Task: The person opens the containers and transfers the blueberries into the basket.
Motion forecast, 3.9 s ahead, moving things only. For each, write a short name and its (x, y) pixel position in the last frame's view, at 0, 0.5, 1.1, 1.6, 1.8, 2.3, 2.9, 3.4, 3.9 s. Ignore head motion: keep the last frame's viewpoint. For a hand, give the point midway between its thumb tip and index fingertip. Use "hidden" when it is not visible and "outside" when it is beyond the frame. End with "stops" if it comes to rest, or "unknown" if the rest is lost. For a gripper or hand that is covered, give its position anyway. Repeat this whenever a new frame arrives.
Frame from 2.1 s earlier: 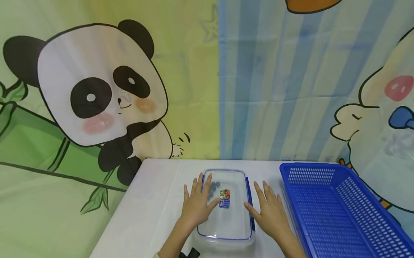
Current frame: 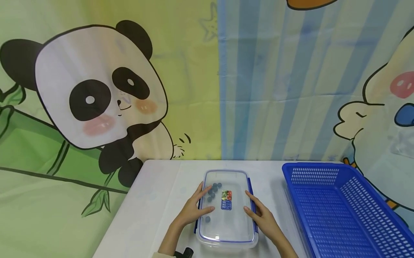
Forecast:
clear plastic lid with blue rim: (226, 206) (226, 206) (226, 206) (226, 206) (226, 206) (227, 207) (227, 206) (227, 204) (222, 195)
left hand: (211, 198) (212, 199) (212, 199) (213, 199) (212, 198) (205, 196) (205, 195) (204, 194) (196, 184)
right hand: (244, 200) (247, 201) (248, 203) (241, 204) (240, 203) (246, 198) (246, 197) (246, 196) (241, 187)

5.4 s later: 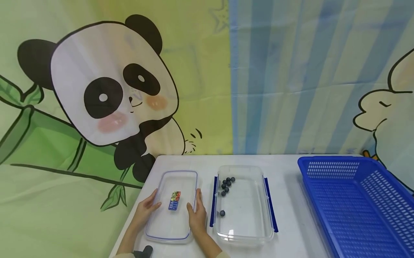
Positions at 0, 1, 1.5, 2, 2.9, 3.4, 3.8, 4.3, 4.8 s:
left hand: (156, 197) (158, 196) (185, 181) (216, 189) (217, 192) stops
right hand: (191, 197) (192, 200) (212, 189) (266, 191) (237, 184) (227, 201) (227, 206) (225, 213) (223, 214)

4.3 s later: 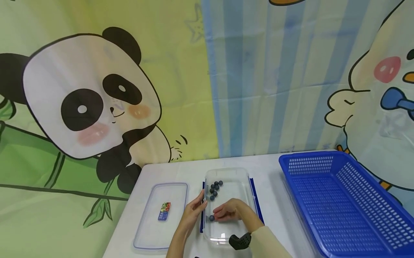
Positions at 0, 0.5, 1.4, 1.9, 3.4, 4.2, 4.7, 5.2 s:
blueberry: (212, 218) (211, 218) (211, 215) (219, 201) (336, 210) (322, 226) hidden hidden
right hand: (213, 216) (212, 217) (210, 215) (219, 199) (340, 210) (319, 186) (237, 179) (212, 189)

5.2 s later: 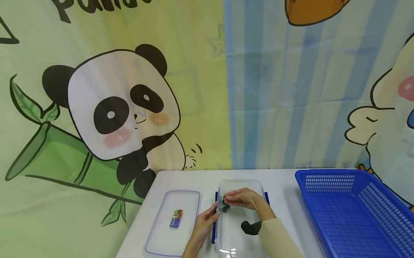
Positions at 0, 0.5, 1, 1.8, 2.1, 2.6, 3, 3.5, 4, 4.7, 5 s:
blueberry: (227, 206) (227, 206) (227, 206) (224, 205) (226, 201) (235, 186) (274, 191) (332, 204) (354, 222) (359, 228) (343, 232)
right hand: (225, 198) (229, 203) (228, 206) (222, 205) (223, 202) (234, 186) (274, 190) (333, 203) (357, 221) (363, 230) (365, 230)

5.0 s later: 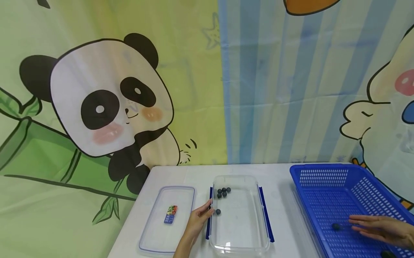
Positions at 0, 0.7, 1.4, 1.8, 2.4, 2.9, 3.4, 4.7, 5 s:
blueberry: (218, 211) (218, 211) (218, 211) (218, 211) (218, 211) (218, 211) (217, 213) (232, 193) (247, 186)
right hand: (358, 224) (302, 187) (231, 191) (220, 203) (222, 208) (220, 211) (217, 213) (232, 193) (248, 186)

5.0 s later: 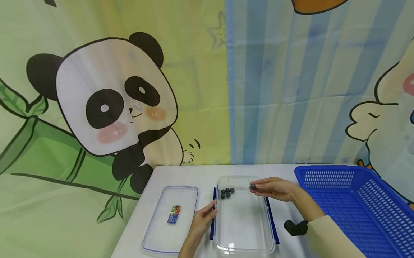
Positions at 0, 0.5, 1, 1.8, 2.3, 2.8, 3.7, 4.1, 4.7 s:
blueberry: (253, 187) (293, 183) (329, 193) (342, 211) (343, 210) hidden hidden hidden hidden
right hand: (253, 186) (296, 183) (332, 193) (346, 211) (349, 213) (344, 205) (270, 184) (234, 184) (231, 188)

